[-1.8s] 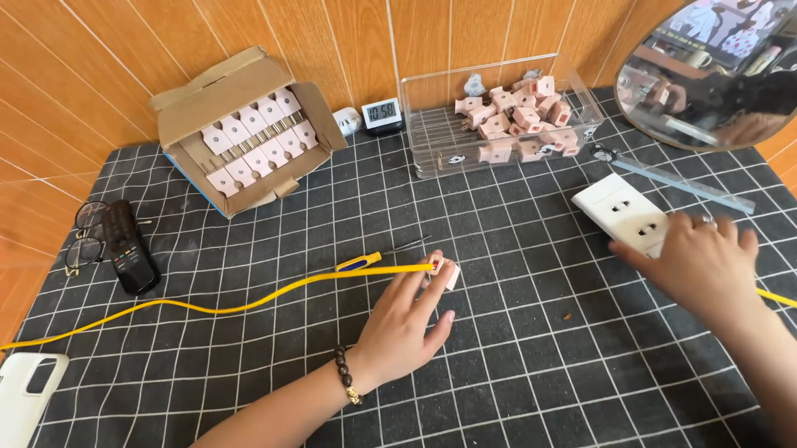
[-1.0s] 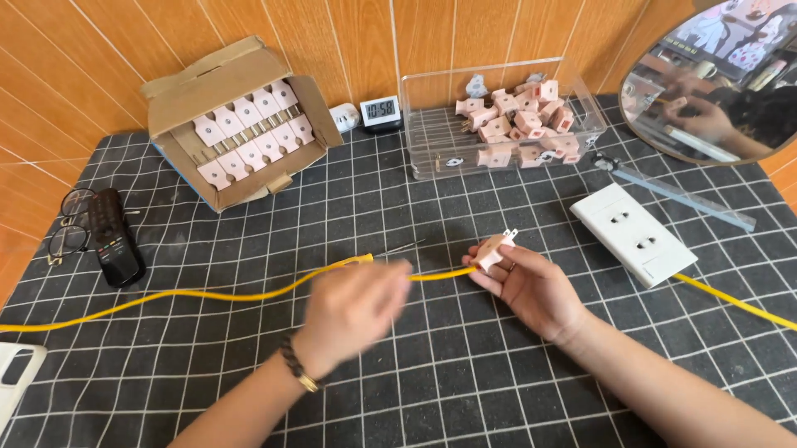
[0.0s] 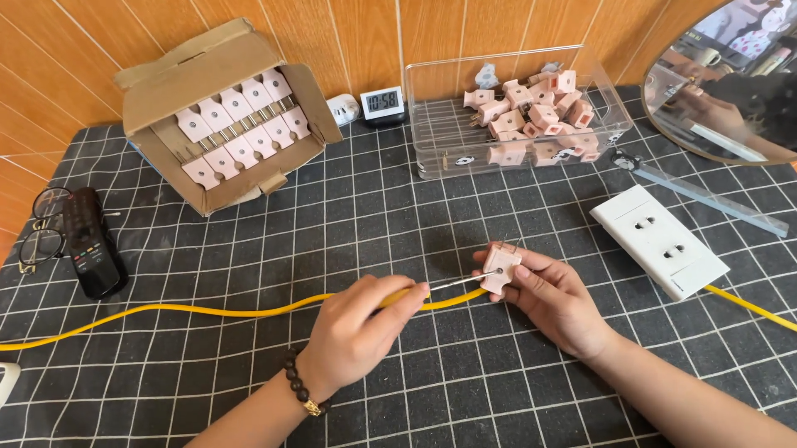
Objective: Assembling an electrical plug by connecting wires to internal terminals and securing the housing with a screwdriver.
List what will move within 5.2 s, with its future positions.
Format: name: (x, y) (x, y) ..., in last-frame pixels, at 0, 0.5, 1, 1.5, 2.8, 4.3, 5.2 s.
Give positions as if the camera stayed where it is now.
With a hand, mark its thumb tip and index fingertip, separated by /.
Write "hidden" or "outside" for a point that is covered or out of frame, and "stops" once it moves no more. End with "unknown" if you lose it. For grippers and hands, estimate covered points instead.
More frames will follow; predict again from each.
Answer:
yellow-handled screwdriver: (417, 290) (430, 300) (419, 287) (424, 278) (417, 277) (418, 279) (420, 284)
metal plug prong: (503, 235) (490, 241) (490, 241) (499, 237) (488, 244) (495, 246) (502, 246)
metal plug prong: (518, 239) (508, 247) (498, 245) (507, 240) (495, 248) (503, 248) (508, 247)
left hand: (414, 296)/(424, 282) (423, 311)/(434, 300) (418, 303)/(420, 276) (413, 294)/(428, 261) (404, 282)/(418, 264) (411, 285)/(421, 266) (407, 276)/(415, 273)
right hand: (516, 270)/(486, 248) (512, 275)/(488, 251) (502, 277)/(489, 248) (501, 269)/(497, 244) stops

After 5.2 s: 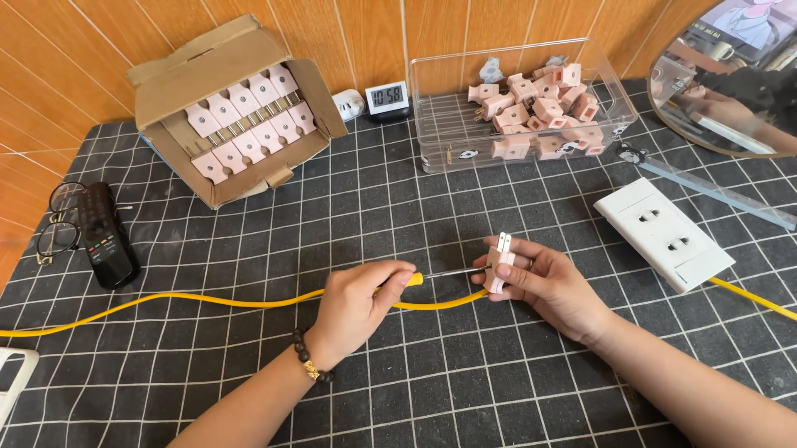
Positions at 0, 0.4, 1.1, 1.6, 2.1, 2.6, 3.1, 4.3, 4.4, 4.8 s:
yellow-handled screwdriver: (418, 279) (425, 289) (420, 340) (417, 345) (413, 343) (413, 345) (416, 346) (419, 278) (419, 278) (423, 282)
pink plug housing half: (494, 269) (492, 264) (481, 257) (444, 260) (444, 260) (489, 211) (532, 193) stops
pink plug housing half: (504, 269) (504, 267) (504, 262) (525, 252) hidden hidden hidden (557, 235) stops
metal plug prong: (502, 241) (503, 239) (491, 255) (484, 236) (477, 228) (480, 235) (483, 239) (488, 259) stops
metal plug prong: (508, 243) (508, 238) (500, 256) (492, 236) (485, 229) (488, 237) (492, 241) (509, 266) (508, 264) (507, 271)
left hand: (406, 271)/(414, 268) (415, 284)/(419, 284) (433, 308)/(432, 300) (443, 308)/(436, 302) (439, 303)/(434, 297) (442, 308)/(437, 302) (443, 311)/(437, 306) (411, 288)/(417, 270) (410, 285)/(419, 270) (414, 286)/(426, 276)
right hand: (496, 268)/(483, 244) (497, 261)/(482, 247) (508, 258)/(481, 242) (528, 238)/(507, 227) (462, 319)/(456, 252) (477, 288)/(477, 245) (528, 238)/(508, 232) (517, 269)/(507, 260) (516, 269)/(506, 259) (514, 274)/(503, 266)

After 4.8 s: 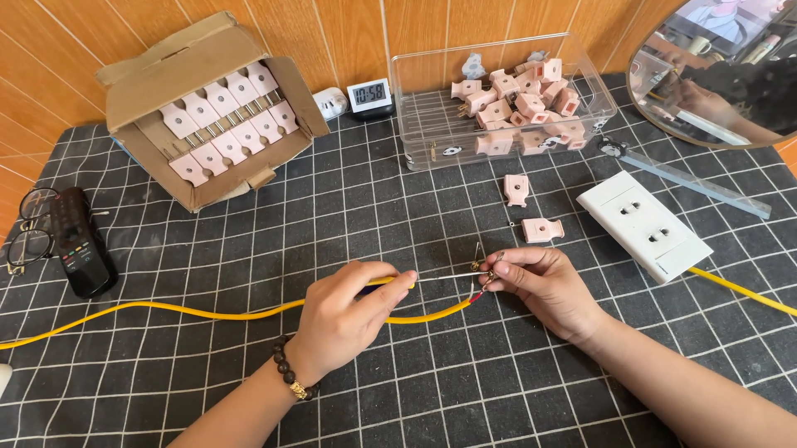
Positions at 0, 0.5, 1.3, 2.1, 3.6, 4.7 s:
yellow-handled screwdriver: (410, 281) (415, 284) (414, 282) (426, 320) (408, 280) (408, 281)
metal plug prong: (477, 258) (480, 262) (481, 260) (476, 254) (470, 229) (470, 229)
left hand: (401, 285)/(412, 275) (400, 296)/(414, 281) (402, 289)/(417, 276) (435, 336)/(417, 308) (398, 289)/(409, 271) (396, 284)/(409, 273)

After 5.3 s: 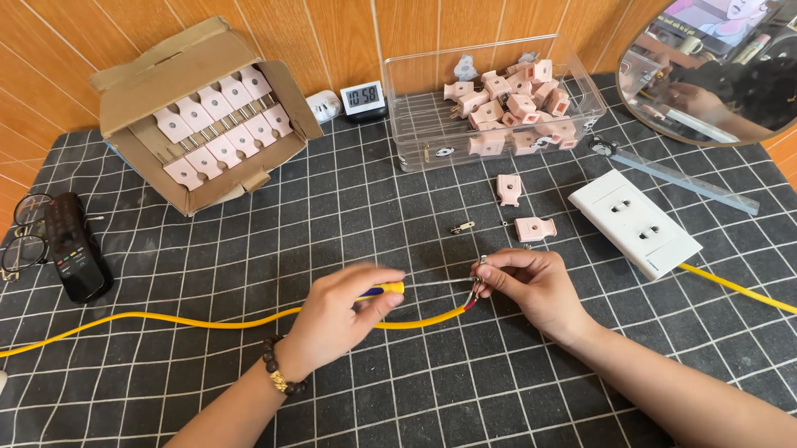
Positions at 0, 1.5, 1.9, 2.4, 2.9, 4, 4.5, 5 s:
yellow cable: (234, 325) (226, 321) (206, 293) (225, 294) stops
yellow-handled screwdriver: (400, 287) (417, 320) (382, 261) (427, 380) (424, 362) (420, 384) (418, 360) (418, 279)
pink plug housing half: (534, 229) (534, 229) (534, 229) (534, 229) (527, 229) (459, 334) (472, 308) (505, 262)
metal plug prong: (479, 273) (482, 270) (471, 278) (459, 302) (445, 328) (451, 332) (457, 304) (489, 250)
left hand: (396, 293)/(406, 276) (406, 310)/(405, 302) (364, 259)/(369, 238) (429, 332)/(455, 323) (411, 323)/(429, 328) (427, 331)/(439, 323) (429, 317)/(433, 303) (411, 301)/(411, 274)
right hand: (478, 270)/(473, 270) (491, 260)/(479, 262) (471, 274)/(467, 275) (450, 346)/(444, 340) (537, 245)/(525, 214) (446, 352)/(443, 358) (456, 320)/(459, 332) (490, 265)/(483, 263)

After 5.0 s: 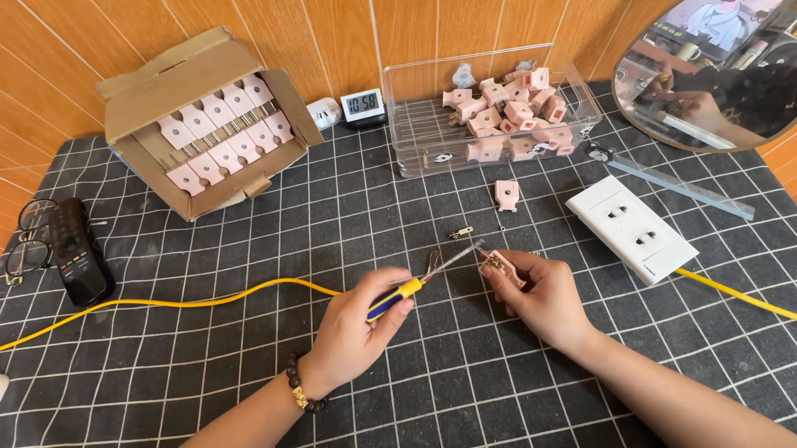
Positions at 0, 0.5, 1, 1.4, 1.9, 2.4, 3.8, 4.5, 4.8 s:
yellow-handled screwdriver: (416, 285) (420, 301) (420, 300) (424, 306) (419, 304) (420, 297) (421, 376) (430, 367) (425, 374)
pink plug housing half: (503, 269) (501, 273) (501, 276) (498, 277) (496, 279) (499, 270) (482, 311) (491, 287) (476, 307)
metal plug prong: (461, 233) (461, 233) (461, 233) (461, 233) (461, 233) (461, 233) (451, 322) (445, 329) (450, 331)
metal plug prong: (487, 256) (483, 262) (481, 262) (480, 265) (478, 266) (480, 258) (473, 301) (484, 272) (466, 289)
left hand: (409, 307)/(409, 281) (410, 314)/(413, 297) (416, 313)/(419, 293) (421, 326)/(425, 314) (423, 327)/(416, 285) (405, 310)/(422, 299) (441, 338)/(449, 327) (413, 332)/(444, 334) (438, 342)/(444, 331)
right hand: (488, 272)/(481, 269) (489, 279)/(482, 268) (487, 281)/(483, 267) (484, 283)/(482, 271) (482, 285)/(480, 271) (486, 275)/(484, 267) (471, 314)/(453, 319) (479, 281)/(478, 307) (472, 301)/(460, 320)

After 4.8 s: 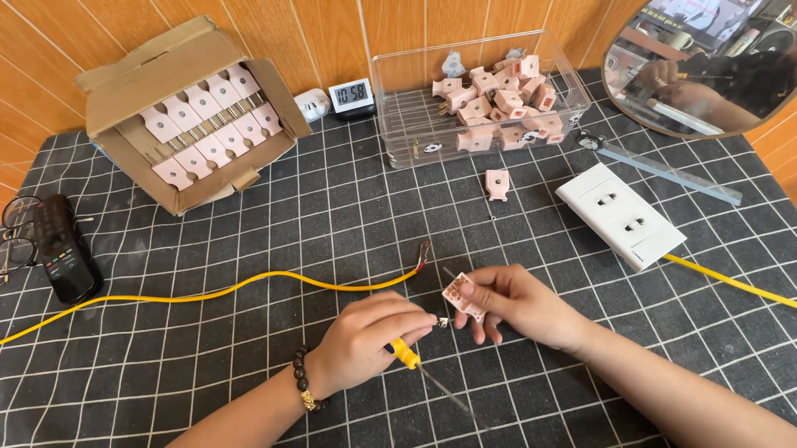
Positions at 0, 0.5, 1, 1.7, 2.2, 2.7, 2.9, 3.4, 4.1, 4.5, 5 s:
yellow-handled screwdriver: (415, 363) (414, 364) (418, 353) (400, 306) (395, 280) (396, 284) (398, 276) (407, 293) (417, 293) stops
pink plug housing half: (464, 296) (457, 318) (455, 320) (474, 282) (478, 268) (480, 276) (486, 263) stops
metal plug prong: (441, 321) (442, 320) (440, 320) (460, 271) (461, 259) (470, 257) (474, 246) stops
metal plug prong: (456, 279) (445, 305) (443, 308) (472, 264) (472, 251) (482, 255) (489, 245) stops
left hand: (427, 332)/(433, 320) (423, 324)/(437, 317) (401, 317)/(434, 312) (416, 320)/(408, 280) (395, 292)/(393, 275) (391, 296)/(391, 272) (392, 294)/(388, 270) (400, 305)/(399, 286) (419, 318)/(414, 295) (418, 309)/(421, 290) (399, 301)/(416, 288)
right hand: (461, 290)/(450, 310) (448, 316)/(448, 338) (447, 323)/(450, 343) (465, 283)/(462, 290) (471, 269)/(465, 286) (474, 274)/(468, 277) (480, 260)/(468, 262) (479, 266)/(467, 249) (478, 271)/(471, 250) (476, 271)/(470, 251) (481, 268)/(478, 246)

